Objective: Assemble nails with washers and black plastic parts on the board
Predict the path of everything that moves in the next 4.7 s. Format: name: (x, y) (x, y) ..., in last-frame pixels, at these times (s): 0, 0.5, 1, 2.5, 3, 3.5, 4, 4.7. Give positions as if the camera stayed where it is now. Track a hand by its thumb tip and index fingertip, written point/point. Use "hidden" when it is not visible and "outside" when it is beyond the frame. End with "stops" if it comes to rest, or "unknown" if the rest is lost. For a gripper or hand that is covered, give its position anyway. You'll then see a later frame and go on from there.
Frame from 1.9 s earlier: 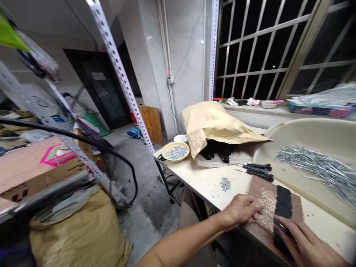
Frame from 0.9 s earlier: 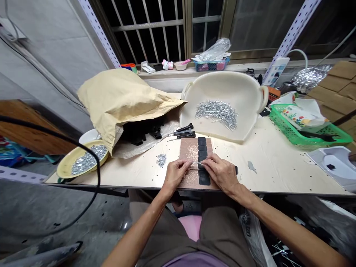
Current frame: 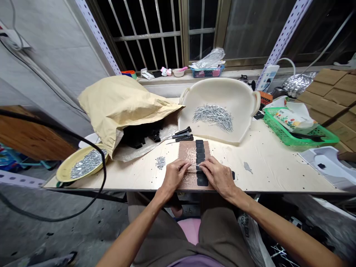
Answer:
black plastic part with nail: (211, 169) (214, 168) (216, 168) (221, 148) (223, 154) (224, 159) (223, 163) (222, 164)
left hand: (191, 164)/(192, 167) (192, 160)/(192, 171) (195, 164)/(199, 164) (196, 153)/(196, 144) (196, 156)/(199, 153) (198, 152)/(196, 155) (200, 155)/(198, 156) (199, 157)/(196, 156)
right hand: (202, 167)/(201, 167) (205, 164)/(204, 164) (207, 164)/(205, 165) (212, 150)/(213, 151) (215, 153)/(214, 153) (215, 158)/(211, 155) (211, 160)/(207, 158) (210, 162)/(207, 161)

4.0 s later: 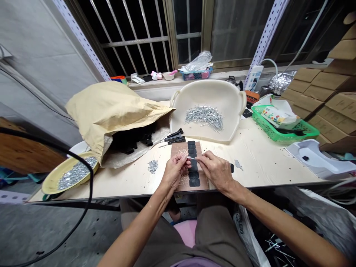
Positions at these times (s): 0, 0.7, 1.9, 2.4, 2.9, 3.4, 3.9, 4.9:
black plastic part with nail: (211, 162) (211, 164) (205, 166) (204, 166) (204, 165) (201, 167) (203, 166) (206, 161)
left hand: (189, 156)/(188, 158) (188, 159)/(186, 158) (186, 159)/(187, 160) (186, 159)/(187, 161) (185, 159)/(186, 161) (185, 159)/(185, 163) (185, 160)/(187, 165) (178, 160)/(180, 154)
right hand: (200, 161)/(197, 159) (200, 163)/(197, 162) (195, 164)/(194, 163) (194, 164)/(193, 163) (193, 163)/(193, 163) (190, 163)/(191, 166) (192, 163)/(193, 166) (198, 158)/(198, 162)

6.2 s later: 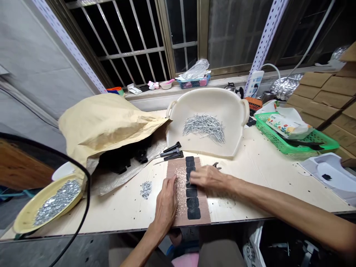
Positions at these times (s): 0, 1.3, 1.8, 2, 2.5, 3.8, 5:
black plastic part with nail: (174, 156) (169, 159) (174, 199) (191, 195) (184, 208) (175, 203) (185, 205)
left hand: (173, 189)/(178, 177) (154, 164)/(158, 164) (148, 208)/(151, 211) (132, 200)/(137, 195) (140, 199)/(142, 195) (143, 197)/(149, 198) (155, 199)/(158, 198)
right hand: (194, 174)/(195, 177) (241, 227)/(234, 218) (157, 210)/(145, 206) (176, 203)/(171, 200) (169, 213)/(165, 209) (160, 206)/(153, 198) (169, 204)/(171, 201)

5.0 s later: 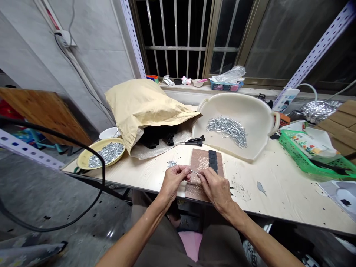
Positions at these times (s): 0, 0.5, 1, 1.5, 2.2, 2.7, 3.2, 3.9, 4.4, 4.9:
black plastic part with nail: (212, 180) (213, 180) (216, 179) (217, 179) (233, 159) (234, 153) (231, 167) (243, 168) hidden hidden
left hand: (191, 168)/(191, 170) (193, 168)/(192, 170) (195, 166)/(193, 169) (198, 168)/(196, 171) (204, 175)/(203, 163) (201, 174)/(203, 163) (202, 174)/(203, 164) (201, 175)/(202, 165) (198, 177)/(202, 169) (159, 167)/(163, 163)
right hand: (200, 175)/(200, 175) (200, 175)/(199, 174) (201, 172)/(201, 173) (204, 173)/(201, 174) (220, 154)/(219, 155) (222, 156)/(220, 159) (220, 162)/(220, 167) (231, 171)/(230, 176) (235, 171)/(231, 172) (189, 141)/(188, 142)

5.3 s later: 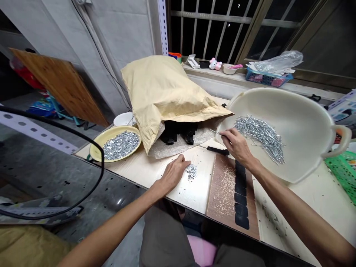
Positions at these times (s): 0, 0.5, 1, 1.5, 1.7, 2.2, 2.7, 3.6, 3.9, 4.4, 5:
black plastic part with nail: (233, 139) (248, 186) (274, 201) (288, 216) (301, 240) outside outside outside outside (311, 265) (310, 266)
right hand: (224, 138)/(219, 134) (236, 182)/(227, 175) (259, 193)/(247, 180) (272, 209)/(257, 194) (283, 230)/(268, 212) outside/(273, 252) outside/(285, 260) outside/(273, 246) (289, 260)/(275, 242) (294, 255)/(278, 238) (286, 249)/(274, 240)

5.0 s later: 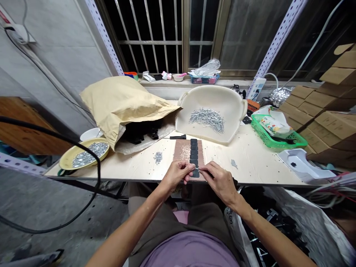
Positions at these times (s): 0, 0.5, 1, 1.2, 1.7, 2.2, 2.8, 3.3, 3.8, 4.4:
black plastic part with nail: (216, 175) (217, 180) (216, 184) (213, 180) (208, 163) (209, 145) (210, 136) (206, 147) (205, 153) (210, 157)
left hand: (197, 164)/(193, 173) (195, 168)/(191, 177) (194, 171)/(190, 181) (190, 165)/(191, 175) (189, 155)/(187, 164) (186, 157)/(185, 149) stops
right hand: (203, 171)/(200, 170) (202, 176)/(199, 174) (200, 179)/(198, 178) (199, 175)/(197, 174) (197, 161)/(193, 160) (200, 145)/(198, 147) (199, 141)/(198, 146) (198, 145)/(195, 150) (196, 150)/(194, 154) (199, 155)/(199, 159)

